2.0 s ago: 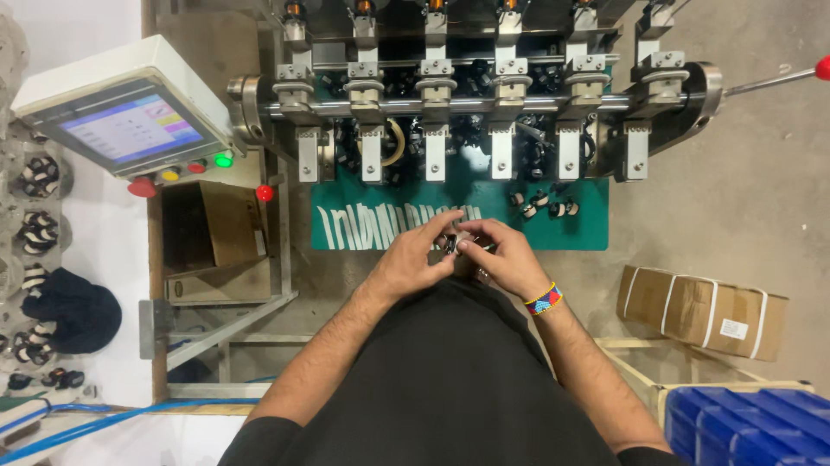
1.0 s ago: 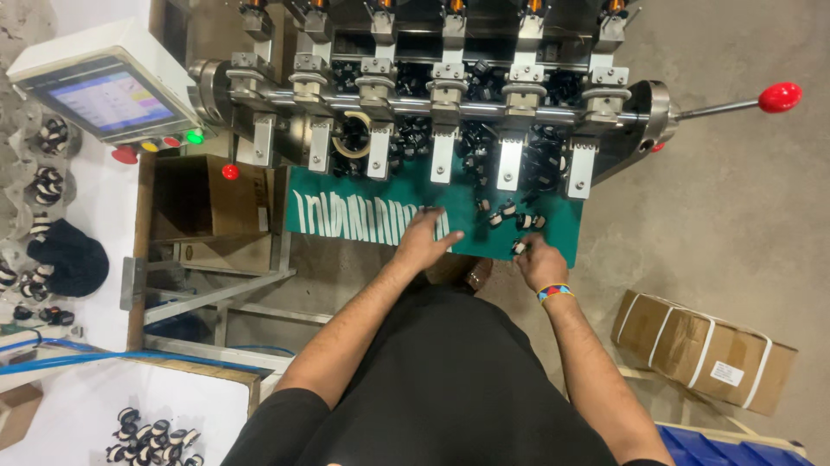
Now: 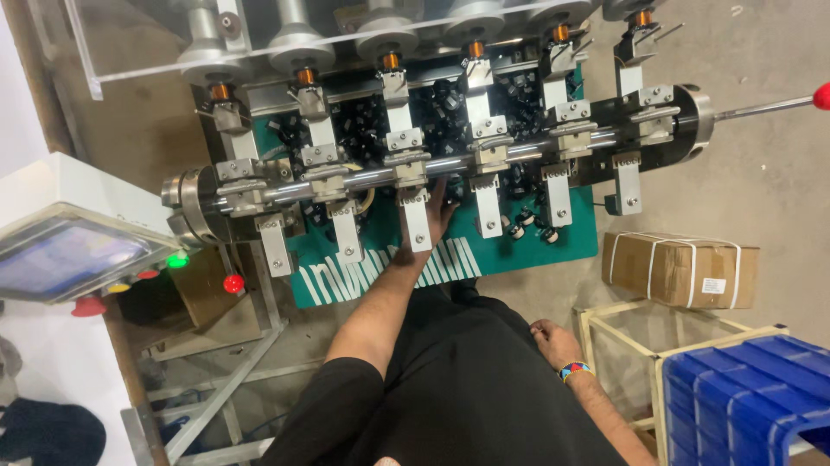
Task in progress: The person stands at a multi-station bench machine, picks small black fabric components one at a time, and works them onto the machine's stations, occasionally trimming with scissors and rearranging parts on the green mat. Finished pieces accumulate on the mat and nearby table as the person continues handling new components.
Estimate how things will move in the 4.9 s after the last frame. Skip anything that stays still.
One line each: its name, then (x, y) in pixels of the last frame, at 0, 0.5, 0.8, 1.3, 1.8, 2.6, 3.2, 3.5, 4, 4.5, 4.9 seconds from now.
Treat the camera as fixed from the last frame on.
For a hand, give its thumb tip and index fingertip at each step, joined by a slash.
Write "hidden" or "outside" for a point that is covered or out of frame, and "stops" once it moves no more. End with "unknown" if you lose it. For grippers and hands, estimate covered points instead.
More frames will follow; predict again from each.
handful of black bobbins: hidden hidden (446, 199) (443, 264) (461, 264) (507, 276) (500, 259) (512, 256) (480, 285) (474, 286) (433, 288)
small black bobbin: hidden hidden hidden hidden hidden hidden hidden (544, 245) (546, 223) (556, 225) (556, 225)
small black bobbin: hidden hidden hidden hidden hidden hidden hidden hidden hidden (505, 254) (491, 242)
left hand: (463, 199)/(446, 162) (452, 194)/(453, 171) (465, 195)/(454, 159) (448, 226)/(474, 228) (471, 233)/(485, 246) (513, 252)/(512, 252) (519, 252)/(514, 228) (533, 256)/(532, 238) (475, 242)/(491, 263) (473, 241)/(497, 258) (443, 281)/(441, 266)
right hand: (529, 325)/(528, 320) (522, 328)/(522, 326) (519, 324)/(518, 323) (475, 261)/(479, 251) (493, 257)/(492, 249) (577, 219)/(566, 216) (563, 220)/(544, 216) (528, 240)/(518, 230) (530, 213)/(529, 210) (491, 254)/(487, 242) (482, 225)/(471, 226)

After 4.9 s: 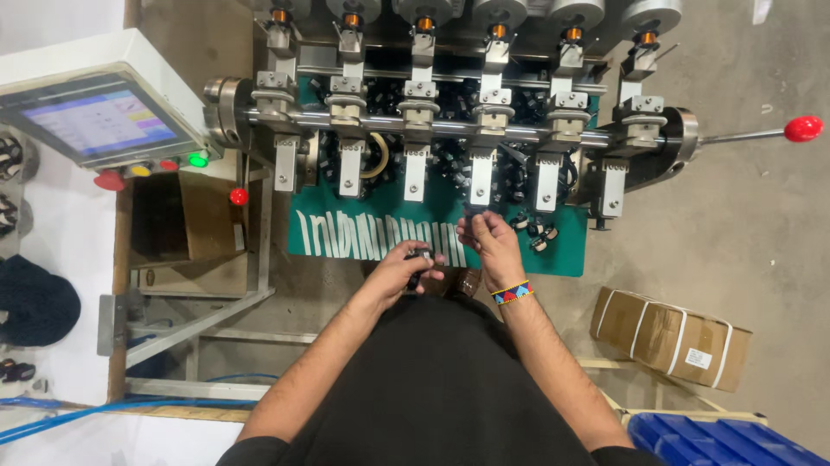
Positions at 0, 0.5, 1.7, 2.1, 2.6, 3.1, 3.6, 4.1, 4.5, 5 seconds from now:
bunch of taped black coils: (532, 229) (532, 229) (532, 229) (532, 229) (532, 229) (532, 229) (532, 229) (532, 229) (533, 228) (507, 224)
handful of black bobbins: (418, 265) (412, 248) (334, 250) (324, 238) hidden hidden hidden hidden hidden hidden
small black bobbin: hidden (426, 244) (413, 209) stops
small black bobbin: hidden hidden (351, 226) (353, 211) (349, 204) stops
small black bobbin: hidden hidden hidden hidden (295, 231) (288, 206) stops
left hand: (428, 260)/(430, 248) (430, 251)/(433, 231) (337, 218)/(348, 220) (337, 244)/(336, 223) (317, 237)/(316, 215) (294, 235)/(296, 229) (309, 238)/(314, 234) (305, 268)/(299, 265) (333, 282)/(325, 286) (362, 325)/(352, 329)
right hand: (476, 212)/(466, 213) (434, 248)/(428, 242) (371, 222)/(370, 218) (370, 206)/(368, 208) (319, 234)/(317, 227) (305, 199)/(304, 203) (302, 201)/(299, 201) (374, 237)/(389, 210) (504, 221)/(547, 207) (486, 214)/(506, 194)

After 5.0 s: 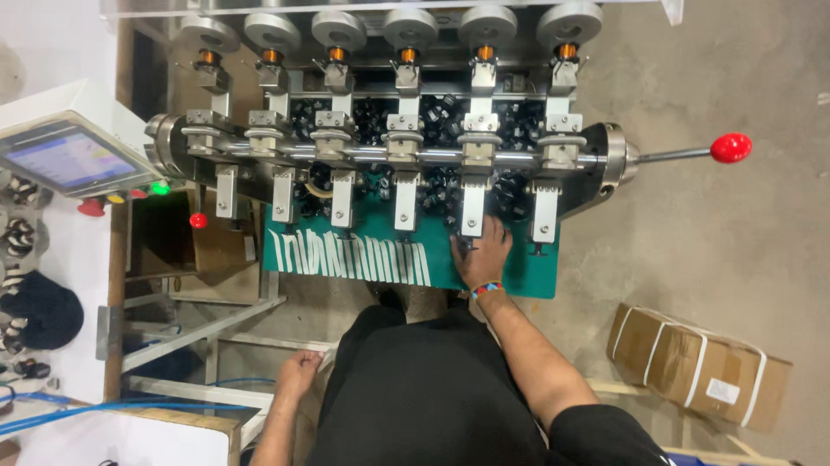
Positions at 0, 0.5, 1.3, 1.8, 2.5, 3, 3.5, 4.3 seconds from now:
black cloth: (43, 312) (43, 312) (43, 312) (43, 312) (34, 302) (149, 339) (225, 315) (398, 238)
bunch of taped black coils: (472, 242) (479, 245) (436, 252) (204, 427) hidden hidden hidden hidden
left hand: (329, 341)/(323, 345) (339, 392)/(335, 411) (309, 403)/(305, 411) (163, 445)/(162, 440) (46, 329)/(32, 313) (91, 330)/(106, 325) (157, 401)/(142, 336) (356, 338)/(393, 272)
right hand: (449, 233)/(469, 211) (469, 258)/(471, 241) (421, 258)/(428, 247) (231, 427)/(204, 423) (373, 311)/(377, 277) (283, 326)/(285, 298) (257, 303)/(249, 274) (425, 191)/(418, 178)

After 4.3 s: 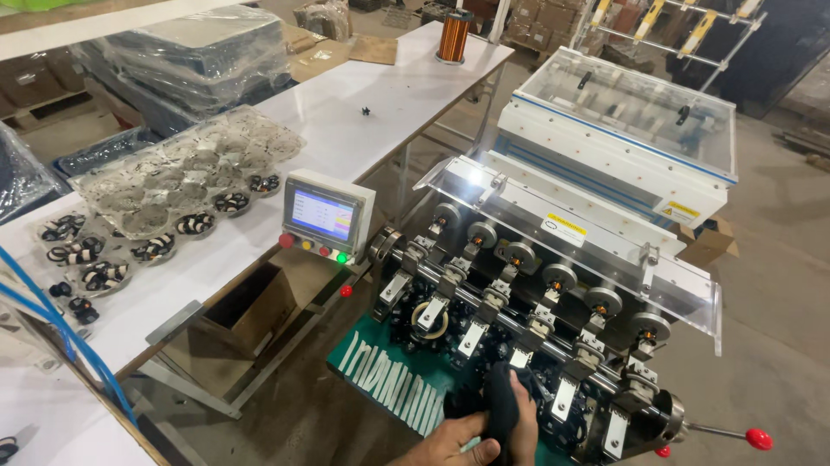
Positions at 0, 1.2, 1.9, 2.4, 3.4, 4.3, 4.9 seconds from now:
black cloth: (494, 401) (330, 293) (276, 275) (281, 266) hidden (233, 254) (271, 280)
left hand: (491, 442)/(508, 417) (336, 317)/(332, 286) (279, 293)/(295, 294) (298, 294)/(306, 294) (229, 254)/(229, 263) (241, 266)/(234, 254) (318, 436)/(310, 439)
right hand: (516, 382)/(506, 371) (369, 320)/(350, 320) (284, 325)/(292, 314) (286, 313)/(283, 315) (376, 412)/(384, 393) outside outside

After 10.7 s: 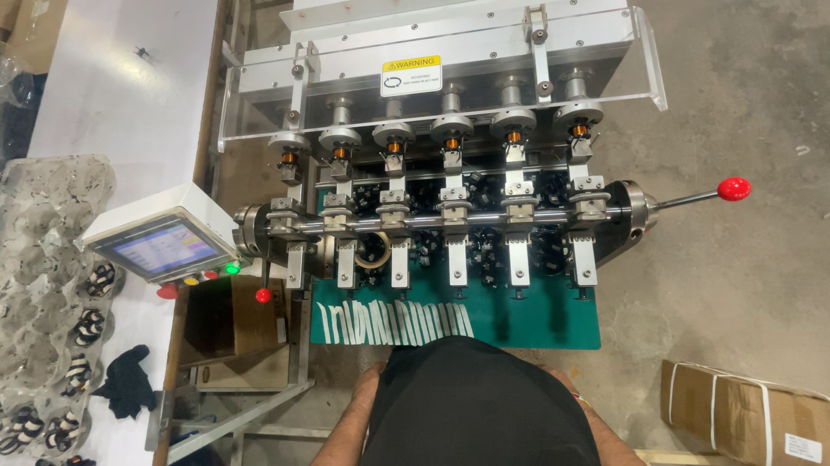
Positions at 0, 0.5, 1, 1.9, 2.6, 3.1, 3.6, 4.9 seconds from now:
left hand: (398, 361)/(391, 359) (398, 361)/(390, 357) (397, 360)/(390, 356) (264, 258)/(282, 271) (269, 249)/(294, 264) (269, 256)/(292, 268) (270, 262)/(287, 275) (263, 260)/(284, 267)

